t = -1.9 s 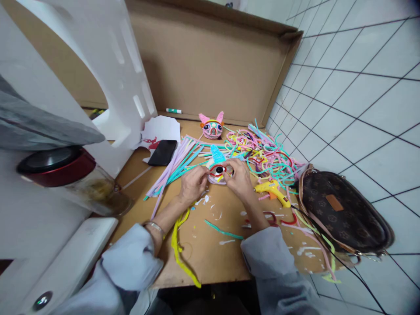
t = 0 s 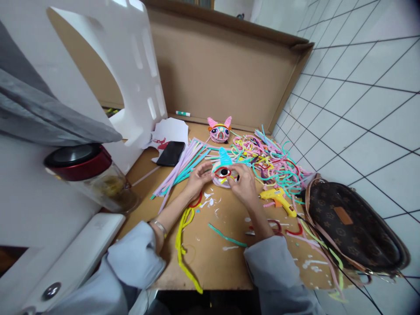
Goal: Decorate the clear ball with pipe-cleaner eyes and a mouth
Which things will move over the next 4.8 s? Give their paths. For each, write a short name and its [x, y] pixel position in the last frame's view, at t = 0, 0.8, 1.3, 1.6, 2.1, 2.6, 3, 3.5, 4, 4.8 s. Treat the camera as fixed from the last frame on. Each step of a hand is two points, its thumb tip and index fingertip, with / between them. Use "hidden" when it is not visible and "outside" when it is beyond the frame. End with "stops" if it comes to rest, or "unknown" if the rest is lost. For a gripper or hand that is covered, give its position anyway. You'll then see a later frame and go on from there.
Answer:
left hand: [216, 176]/[211, 165] [215, 177]/[210, 171] [216, 176]/[209, 172] [216, 176]/[211, 172] [214, 176]/[214, 173] [222, 180]/[221, 170] [221, 179]/[222, 171] [221, 179]/[223, 170] [221, 179]/[222, 170] [224, 184]/[222, 171]

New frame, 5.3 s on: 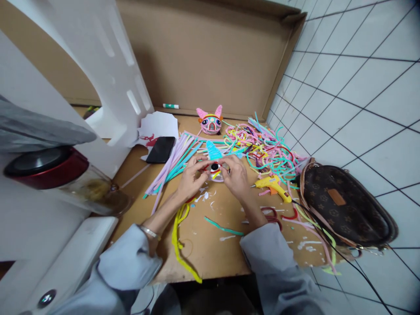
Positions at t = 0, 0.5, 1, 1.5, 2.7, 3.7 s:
red pipe-cleaner loop: [213, 167] [213, 167] [213, 167] [211, 166] [204, 165] [184, 163]
left hand: [208, 172]/[215, 163] [215, 173]/[215, 163] [214, 173]/[215, 163] [213, 172]/[213, 162] [205, 170]/[203, 161] [188, 169]/[188, 156]
right hand: [223, 168]/[215, 165] [222, 165]/[216, 166] [233, 154]/[225, 155] [241, 159]/[236, 161] [234, 164]/[229, 168] [233, 165]/[230, 162]

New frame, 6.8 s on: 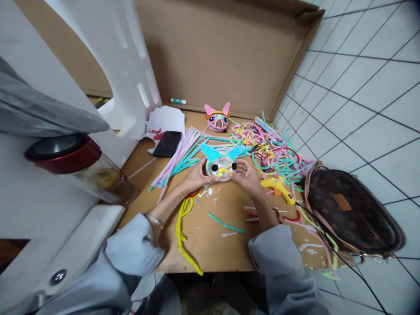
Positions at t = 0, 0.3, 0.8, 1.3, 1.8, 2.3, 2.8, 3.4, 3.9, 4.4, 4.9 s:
red pipe-cleaner loop: [194, 192] [194, 192] [194, 192] [194, 192] [194, 192] [194, 192] [194, 192] [191, 171] [203, 160] [198, 157] [203, 169]
right hand: [225, 175]/[236, 162] [226, 176]/[235, 163] [226, 177]/[236, 165] [227, 176]/[236, 168] [227, 176]/[237, 166] [237, 168]/[242, 164] [239, 165]/[243, 164] [240, 169]/[237, 167] [223, 172]/[219, 167] [223, 161]/[221, 156] [218, 173]/[215, 162]

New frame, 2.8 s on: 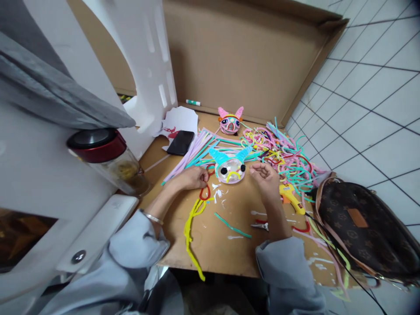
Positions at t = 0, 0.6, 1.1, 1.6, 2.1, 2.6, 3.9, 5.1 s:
red pipe-cleaner loop: [205, 192] [208, 171] [224, 161] [216, 158] [218, 170] [217, 171] [219, 172] [222, 171]
left hand: [203, 185]/[205, 184] [201, 166]/[199, 161] [214, 170]/[210, 169] [213, 167]/[209, 162] [216, 176]/[210, 171] [216, 178]/[212, 171] [218, 176]/[215, 174] [221, 171]/[218, 176]
right hand: [250, 169]/[254, 168] [253, 173]/[249, 170] [236, 174]/[231, 169] [236, 164]/[234, 159] [229, 175]/[227, 164] stops

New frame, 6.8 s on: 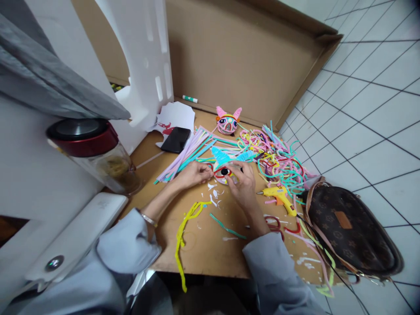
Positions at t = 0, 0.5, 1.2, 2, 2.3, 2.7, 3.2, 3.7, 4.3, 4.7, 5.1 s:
clear ball with blue ears and black eyes: [226, 173] [226, 173] [225, 172] [224, 164] [224, 164] [224, 164] [224, 164] [224, 164] [222, 166] [224, 170] [225, 171]
red pipe-cleaner loop: [222, 172] [223, 172] [221, 168] [225, 174] [218, 176] [221, 177] [221, 171] [212, 164] [213, 164] [218, 169] [218, 169]
left hand: [214, 176]/[211, 180] [215, 174]/[213, 179] [214, 171]/[209, 174] [220, 173]/[210, 182] [217, 168]/[206, 180] [219, 170]/[218, 168] [222, 182]/[224, 157] [218, 172]/[220, 157] [217, 169]/[216, 159] [222, 175]/[221, 163] [222, 175]/[220, 165]
right hand: [227, 175]/[224, 167] [227, 175]/[224, 166] [226, 176]/[228, 161] [233, 172]/[233, 186] [226, 177]/[225, 188] [229, 174]/[230, 187] [231, 169]/[235, 182] [223, 162]/[227, 174] [229, 165]/[224, 150] [228, 172]/[224, 161] [228, 171]/[224, 164]

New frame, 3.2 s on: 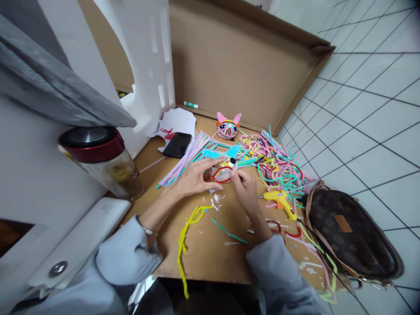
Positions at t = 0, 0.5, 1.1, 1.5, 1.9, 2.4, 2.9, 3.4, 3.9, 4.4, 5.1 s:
clear ball with blue ears and black eyes: [224, 167] [224, 167] [223, 170] [225, 174] [226, 175] [227, 175] [228, 175] [228, 175] [230, 175] stops
red pipe-cleaner loop: [222, 175] [214, 169] [214, 168] [219, 173] [219, 173] [221, 173] [223, 173] [224, 173] [227, 172] [229, 173] [231, 173]
left hand: [223, 186]/[225, 161] [220, 176]/[221, 161] [218, 173]/[217, 163] [223, 179]/[222, 167] [223, 179]/[221, 169] [224, 180]/[220, 171] [219, 175]/[218, 169] [219, 174]/[215, 174] [220, 174]/[217, 175] [220, 174]/[222, 173] [225, 179]/[229, 170]
right hand: [232, 173]/[236, 186] [224, 166]/[228, 178] [230, 169]/[225, 155] [229, 176]/[225, 165] [229, 175]/[225, 168] [229, 175]/[227, 170] [230, 176]/[229, 169] stops

